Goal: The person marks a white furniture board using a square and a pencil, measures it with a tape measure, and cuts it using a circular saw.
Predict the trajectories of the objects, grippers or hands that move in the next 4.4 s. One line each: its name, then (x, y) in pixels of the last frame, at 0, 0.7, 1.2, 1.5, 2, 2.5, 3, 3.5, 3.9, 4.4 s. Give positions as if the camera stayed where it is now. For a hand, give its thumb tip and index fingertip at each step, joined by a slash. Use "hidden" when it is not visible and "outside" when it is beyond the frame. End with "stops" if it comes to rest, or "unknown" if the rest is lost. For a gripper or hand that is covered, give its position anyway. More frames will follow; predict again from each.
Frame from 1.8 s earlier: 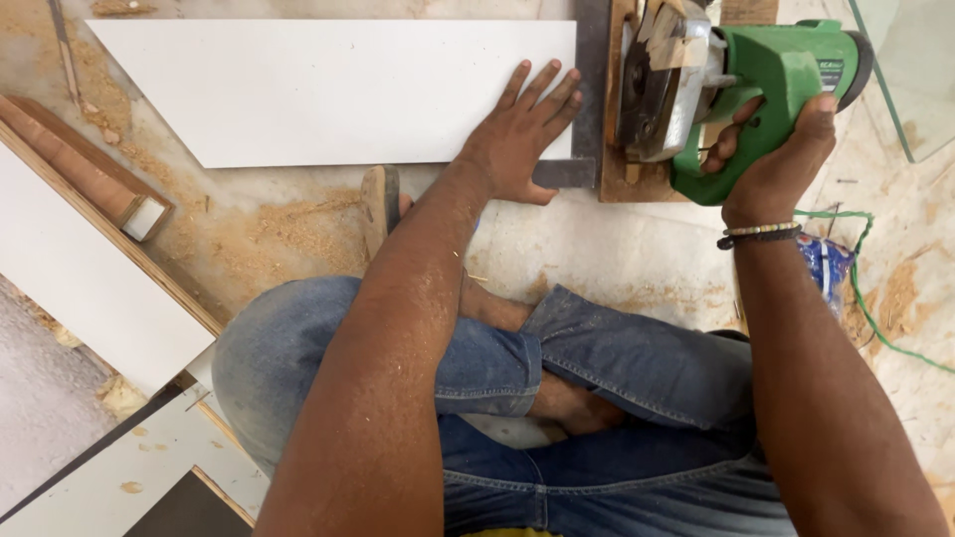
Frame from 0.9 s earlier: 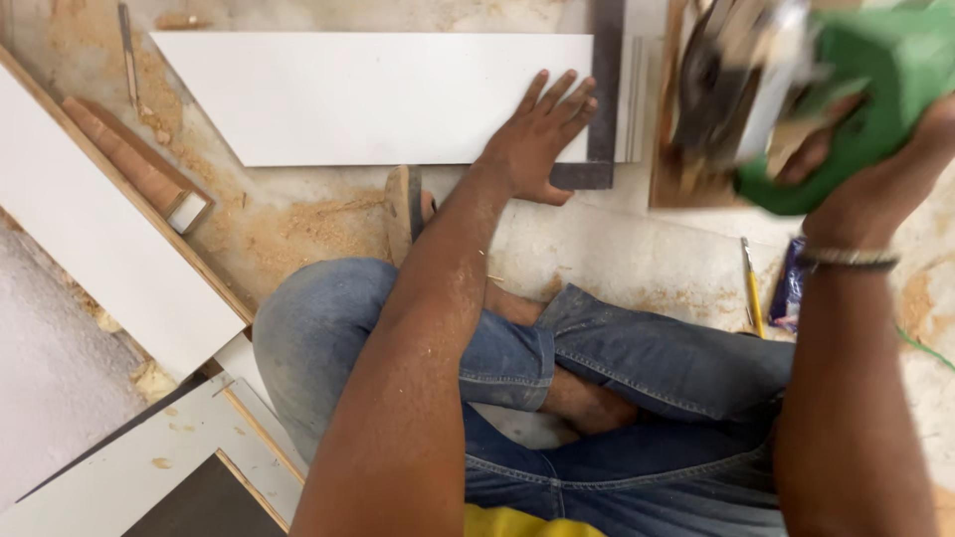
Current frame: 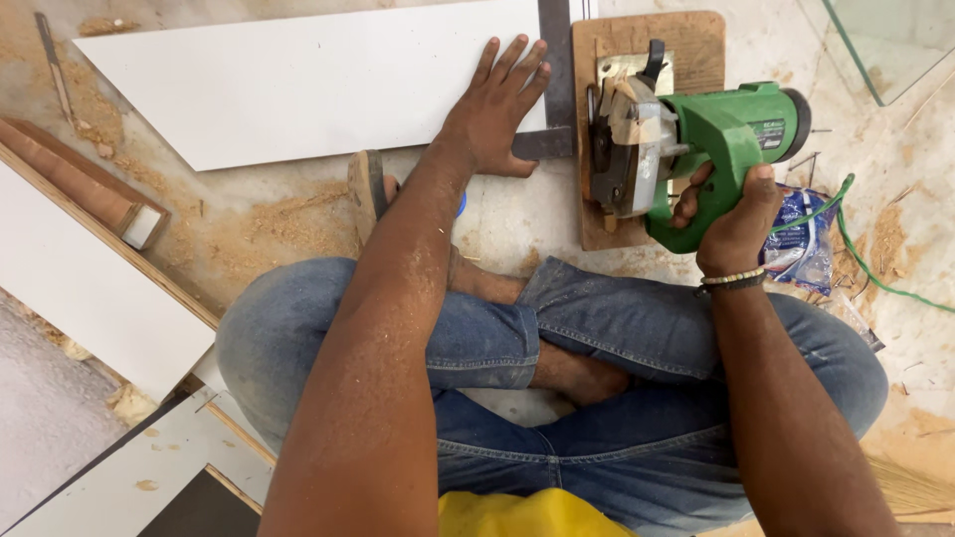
green circular saw: (686, 142) outside (721, 140) (693, 151) (693, 107) outside (762, 12) (711, 127) (701, 123) (700, 119)
white board with angled end: (336, 84) (350, 74) (361, 71) (352, 67) (347, 66) (341, 55) (369, 53) (363, 52) (351, 54) (349, 53)
metal try square: (558, 92) (566, 73) (561, 76) (565, 78) (564, 78) (566, 71) (568, 48) (571, 42) (568, 56) (568, 56)
left hand: (528, 165)/(545, 64) (530, 166)/(552, 64) (532, 154)/(551, 54) (531, 150)/(552, 49) (531, 153)/(551, 47) (529, 153)/(552, 46) (534, 145)/(555, 40) (538, 143)/(557, 33) stops
right hand: (775, 163)/(700, 177) outside (842, 157)/(754, 167) (785, 165)/(713, 177) (788, 122)/(709, 140) outside (906, 22)/(799, 37) (801, 137)/(725, 155) (799, 139)/(718, 156) (803, 137)/(723, 150)

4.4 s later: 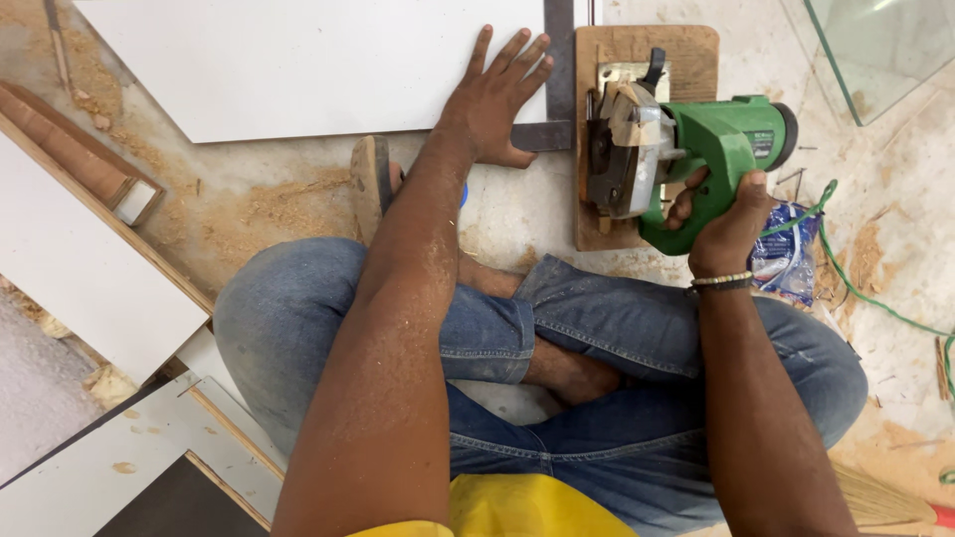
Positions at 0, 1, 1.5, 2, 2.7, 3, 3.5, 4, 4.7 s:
green circular saw: (680, 149) (690, 22) (729, 29) (684, 139) (680, 118) (680, 99) (678, 56) (681, 14) outside
right hand: (770, 170)/(700, 178) (799, 17)/(719, 41) (865, 38)/(768, 60) (781, 157)/(707, 166) (780, 137)/(704, 149) (782, 116)/(711, 122) (787, 67)/(711, 78) (795, 15)/(708, 41) outside/(720, 7)

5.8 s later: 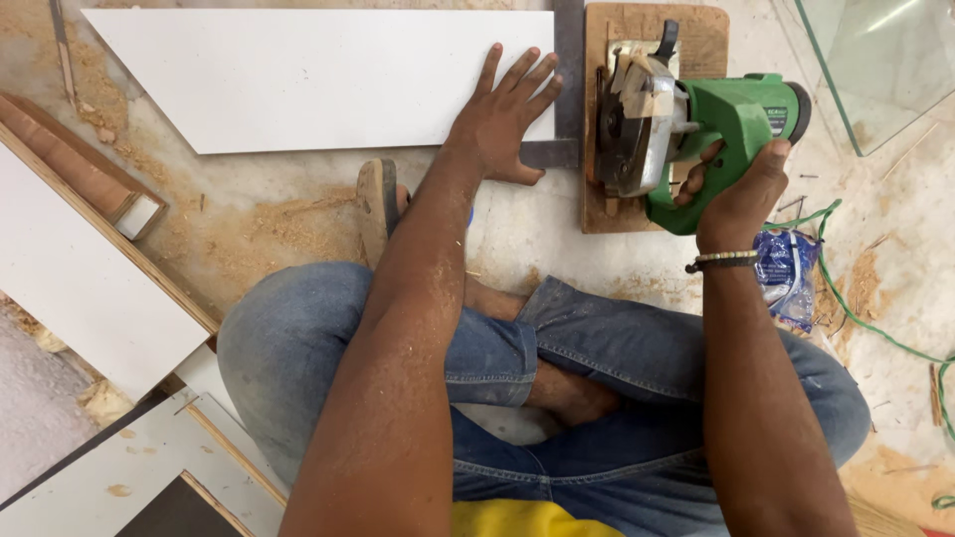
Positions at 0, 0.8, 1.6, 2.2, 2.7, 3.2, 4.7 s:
green circular saw: (694, 127) (694, 86) (695, 72) (689, 45) (689, 57) (763, 95) (875, 381)
white board with angled end: (355, 82) (359, 76) (357, 70) (354, 70) (359, 71) (371, 63) (409, 43)
metal try square: (569, 101) (568, 95) (570, 88) (566, 92) (568, 92) (568, 95) (689, 189)
left hand: (532, 179)/(559, 79) (533, 181)/(557, 80) (533, 179)/(559, 79) (532, 179)/(558, 78) (534, 180)/(561, 80) (521, 178)/(553, 83) (544, 141)/(523, 59)
right hand: (796, 146)/(721, 149) (798, 101)/(716, 121) (805, 84)/(723, 104) (810, 58)/(726, 66) (817, 69)/(732, 77) (897, 95)/(810, 111) (798, 397)/(783, 400)

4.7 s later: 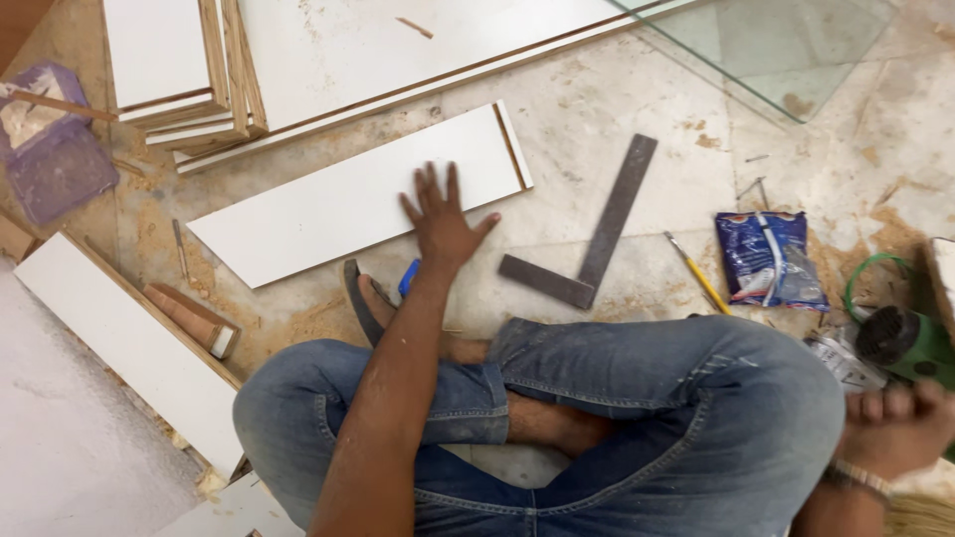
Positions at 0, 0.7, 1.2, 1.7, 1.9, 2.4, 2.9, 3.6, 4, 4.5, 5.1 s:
white board with angled end: (366, 197) (345, 180) (349, 196) (349, 196) (349, 196) (349, 196) (349, 196) (363, 193) (361, 199) (344, 207) (339, 204)
glass pane: (761, 37) (711, 25) (603, 51) (508, 126) (484, 126) (482, 136) (419, 164) (419, 143) (420, 143) (378, 157) (373, 164)
left hand: (501, 217)/(458, 168) (455, 202)/(419, 147) (501, 183)/(468, 154) (570, 162)/(607, 175) (550, 173)/(591, 188) (548, 176)/(584, 186) (551, 179)/(550, 200) (470, 203)/(432, 110) (470, 202)/(430, 108) (460, 205)/(417, 113) (459, 190)/(412, 102)
right hand: (935, 393)/(911, 400) (814, 106)/(802, 128) (700, 145)/(710, 168) (588, 223)/(594, 216) (580, 228)/(586, 222) (561, 208)/(562, 188) (550, 213)/(552, 193) (555, 213)/(558, 195) (554, 211)/(555, 190) (533, 207)/(537, 189) (529, 214)/(529, 192)

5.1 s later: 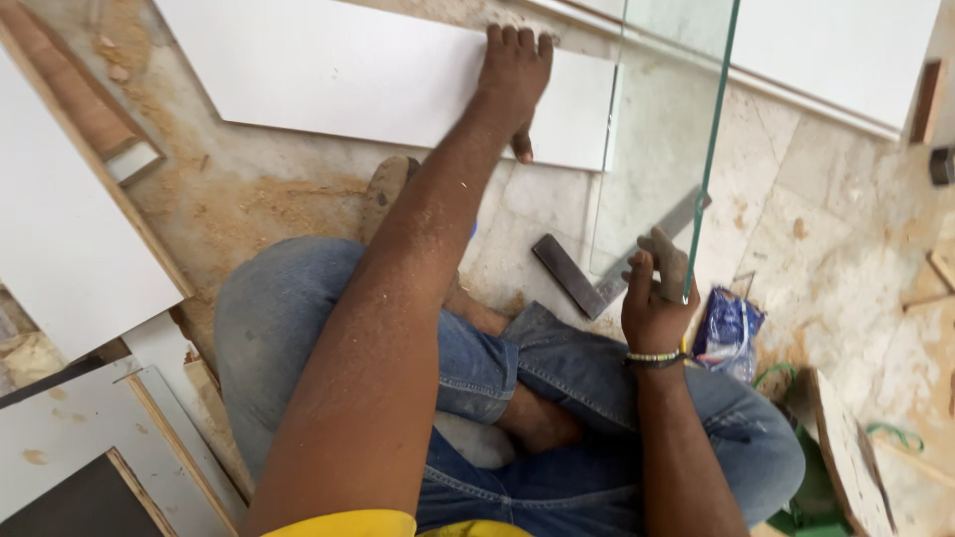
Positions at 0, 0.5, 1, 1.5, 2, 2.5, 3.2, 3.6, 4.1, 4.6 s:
white board with angled end: (403, 82) (400, 86) (397, 90) (427, 250) (513, 226) (478, 165) (447, 140) (456, 124) (457, 123) (407, 154)
glass pane: (664, 134) (653, 149) (645, 171) (680, 293) (801, 306) (751, 298) (798, 248) (775, 188) (711, 175) (749, 124)
right hand: (643, 252)/(652, 230) (637, 253)/(644, 230) (626, 257)/(638, 230) (635, 358)/(640, 336) (661, 376)/(677, 344) (641, 349)/(639, 332) (728, 325)/(726, 317) (801, 266)/(789, 272) (732, 264)/(709, 294) (635, 226)/(641, 221)

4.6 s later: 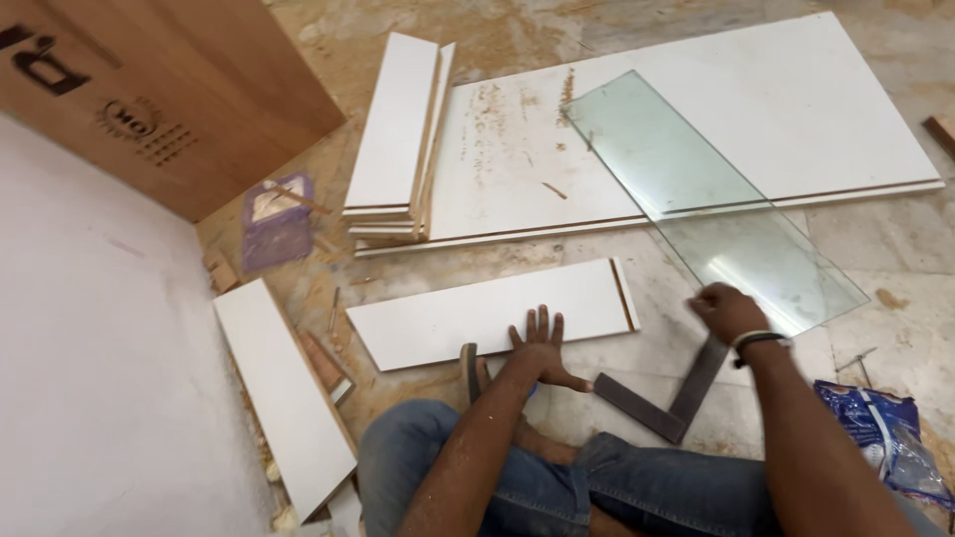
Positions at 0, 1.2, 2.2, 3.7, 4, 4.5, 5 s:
white board with angled end: (492, 316) (499, 334) (429, 180) (376, 199) stops
white rectangular board: (284, 391) (284, 391) (284, 391) (284, 391) (284, 391) (290, 408) (333, 319)
left hand: (586, 393)/(557, 315) (539, 384)/(552, 295) (445, 246)/(466, 246) (379, 295)/(397, 288) (388, 336)/(323, 347) (372, 438)/(319, 451) (332, 312)/(341, 309)
right hand: (691, 301)/(704, 296) (621, 309)/(624, 327) (553, 211)/(553, 221) (545, 348)/(549, 358) (541, 379)/(546, 365) (540, 380)/(547, 370) (569, 363)/(574, 347)

